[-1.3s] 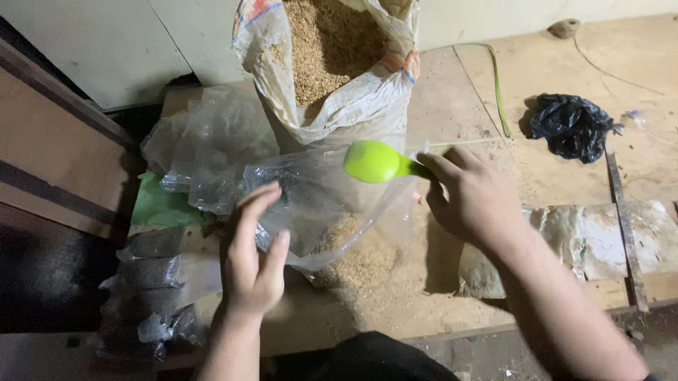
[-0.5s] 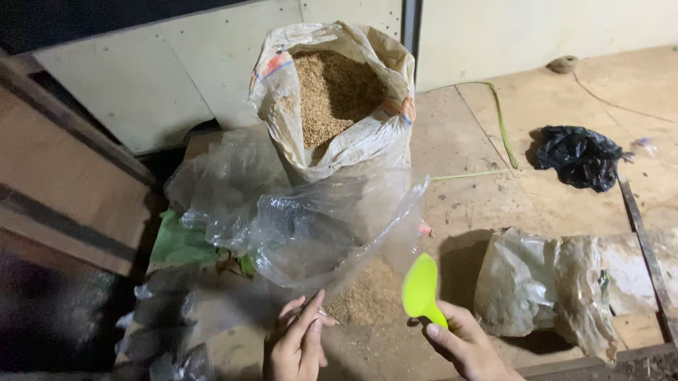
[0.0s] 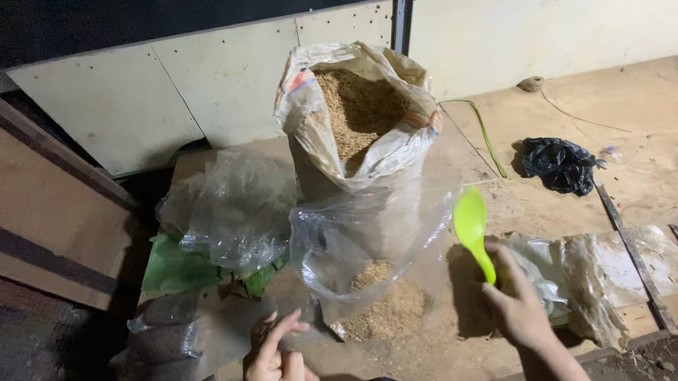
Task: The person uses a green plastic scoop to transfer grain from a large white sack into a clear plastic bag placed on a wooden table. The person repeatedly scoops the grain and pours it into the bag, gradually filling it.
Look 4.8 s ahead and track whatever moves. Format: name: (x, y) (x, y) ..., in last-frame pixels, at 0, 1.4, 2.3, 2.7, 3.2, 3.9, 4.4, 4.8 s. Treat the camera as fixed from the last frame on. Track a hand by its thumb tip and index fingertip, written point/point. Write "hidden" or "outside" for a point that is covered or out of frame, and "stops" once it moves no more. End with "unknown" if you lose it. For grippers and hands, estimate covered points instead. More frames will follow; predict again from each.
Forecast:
green plastic scoop: (472, 231) (348, 158) (348, 137) (352, 117) (374, 129) (385, 188) (393, 125) (367, 132)
large white grain sack: (358, 143) (358, 143) (358, 143) (358, 143) (358, 143) (358, 143) (358, 143) (347, 133)
left hand: (286, 350)/(296, 319) (264, 300)/(267, 284) (286, 279)/(286, 261) (308, 246)/(307, 226) (308, 234)/(303, 209) (286, 246)/(281, 221) (331, 179)/(295, 140) (335, 168)/(296, 126)
right hand: (481, 289)/(482, 248) (378, 149)/(358, 155) (358, 143)/(358, 134) (368, 121)/(361, 113) (401, 136)/(382, 126) (448, 206)/(424, 191) (421, 125)/(415, 128) (383, 126)/(383, 127)

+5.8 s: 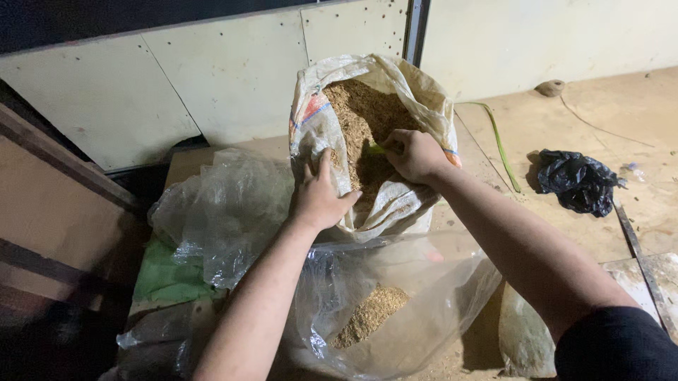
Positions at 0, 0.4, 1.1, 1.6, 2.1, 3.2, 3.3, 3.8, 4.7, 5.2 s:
green plastic scoop: (375, 149) (382, 132) (416, 196) (429, 248) (486, 256) (429, 307) (412, 310) (437, 333) (510, 260) (483, 201)
left hand: (357, 195)/(322, 146) (346, 193)/(294, 142) (340, 258)/(298, 215) (347, 286)/(351, 279) (368, 305)/(370, 285) (280, 363)/(272, 367) (280, 367)/(262, 380) (267, 375)/(255, 371) (298, 358)/(296, 357) (352, 267)/(333, 200)
right hand: (388, 155)/(386, 145) (397, 142)/(399, 137) (454, 204)/(446, 197) (494, 271)/(463, 249) (537, 303)/(523, 283) (444, 380)/(435, 370) outside/(422, 370) outside (551, 326)/(540, 302) (528, 265)/(513, 217)

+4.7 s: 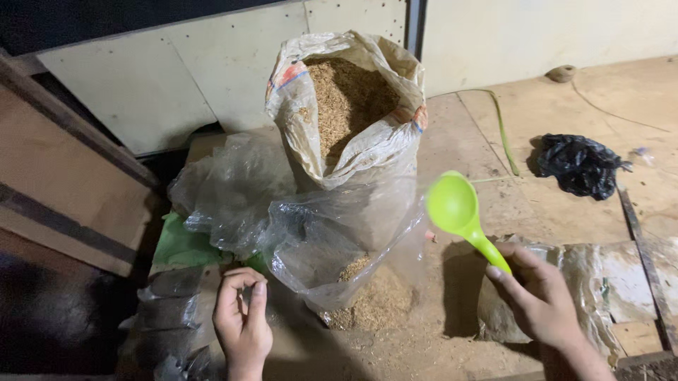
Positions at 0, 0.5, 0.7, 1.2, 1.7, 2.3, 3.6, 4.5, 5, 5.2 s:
green plastic scoop: (461, 215) (411, 147) (381, 141) (343, 139) (327, 135) (332, 114) (376, 181) (397, 129) (357, 132) (350, 129)
large white grain sack: (347, 129) (347, 129) (348, 126) (339, 134) (334, 127) (328, 126) (338, 137) (338, 137) (339, 124) (342, 121)
left hand: (261, 285)/(260, 284) (316, 216)/(300, 157) (308, 196)/(318, 158) (287, 146)/(285, 144) (291, 155)/(290, 153) (291, 165)/(287, 157) (285, 216)/(267, 191) (315, 191)/(286, 160) (321, 152)/(296, 111) (327, 166)/(299, 119)
right hand: (492, 272)/(487, 253) (449, 202)/(438, 161) (421, 169)/(415, 147) (365, 140)/(358, 138) (339, 139)/(340, 135) (343, 117)/(340, 114) (410, 192)/(408, 186) (431, 152)/(426, 135) (375, 132)/(372, 128) (366, 135)/(365, 128)

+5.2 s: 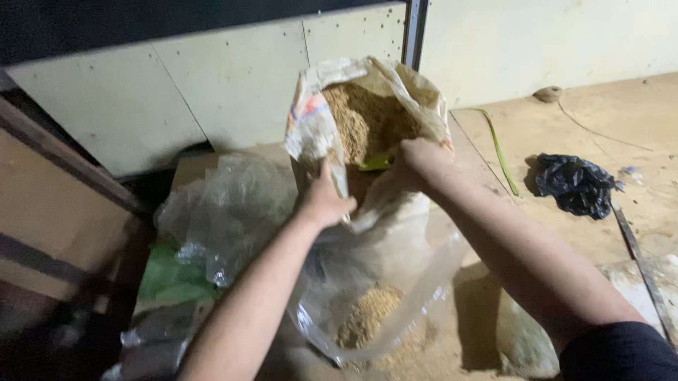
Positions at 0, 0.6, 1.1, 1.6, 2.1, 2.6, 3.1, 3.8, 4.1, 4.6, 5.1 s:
green plastic scoop: (377, 162) (374, 150) (370, 153) (379, 130) (402, 176) (437, 270) (474, 274) (437, 188) (385, 169) (397, 173) (360, 164)
left hand: (353, 202)/(322, 151) (368, 214)/(335, 161) (369, 218)/(334, 166) (356, 213)/(317, 159) (333, 238)/(295, 196) (349, 314)/(311, 270) (367, 341)/(327, 297) (342, 236)/(318, 194) (357, 192)/(322, 147) (320, 185)/(308, 130) (340, 200)/(322, 148)
right hand: (395, 169)/(392, 161) (383, 150)/(382, 145) (379, 157)/(380, 152) (395, 143)/(396, 137) (430, 192)/(425, 183) (476, 293)/(464, 272) (532, 318)/(521, 285) (480, 237)/(467, 208) (420, 181)/(405, 175) (427, 169)/(412, 174) (376, 164)/(367, 156)

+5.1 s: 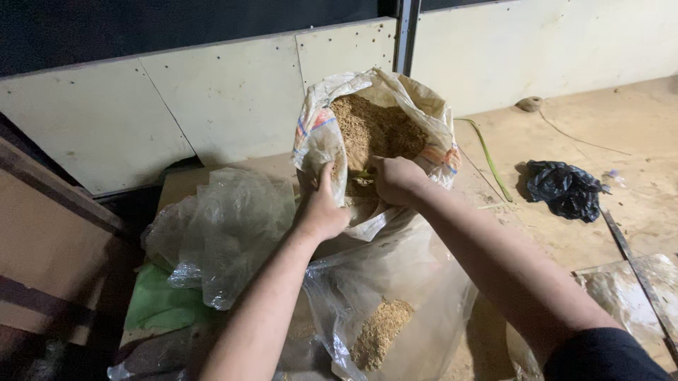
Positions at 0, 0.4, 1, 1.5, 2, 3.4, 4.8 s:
green plastic scoop: (363, 176) (364, 175) (368, 180) (365, 176) (370, 173) (436, 209) (403, 154)
left hand: (346, 213)/(326, 161) (347, 217)/(330, 165) (362, 203)/(330, 173) (357, 189)/(320, 156) (352, 185)/(325, 156) (347, 198)/(340, 210) (371, 188)/(341, 138)
right hand: (381, 176)/(370, 168) (371, 176)/(382, 174) (371, 182)/(383, 179) (369, 179)/(378, 176) (376, 179)/(381, 166) (460, 219)/(456, 212) (411, 177)/(411, 176)

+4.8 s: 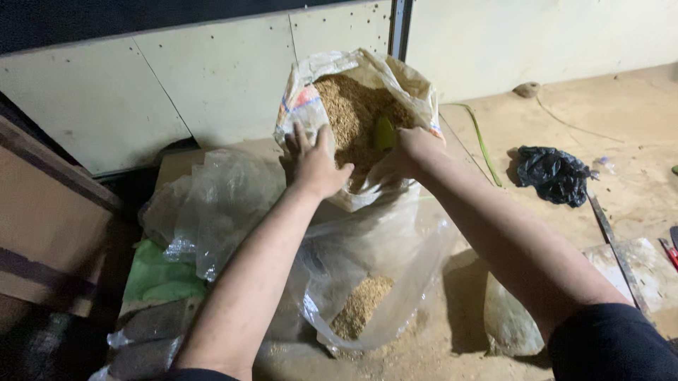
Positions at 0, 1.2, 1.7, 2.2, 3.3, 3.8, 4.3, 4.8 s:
green plastic scoop: (385, 134) (368, 151) (364, 153) (359, 154) (362, 154) (381, 133) (387, 133) (406, 189)
left hand: (353, 166)/(323, 118) (346, 192)/(323, 139) (345, 198)/(325, 142) (350, 182)/(305, 140) (347, 179)/(307, 139) (331, 174)/(309, 146) (325, 168)/(300, 139) (297, 223)/(277, 190)
right hand: (392, 156)/(393, 156) (369, 150)/(377, 147) (358, 158)/(373, 159) (358, 157)/(371, 158) (364, 155)/(372, 152) (391, 141)/(388, 135) (400, 136)/(397, 134) (433, 191)/(416, 184)

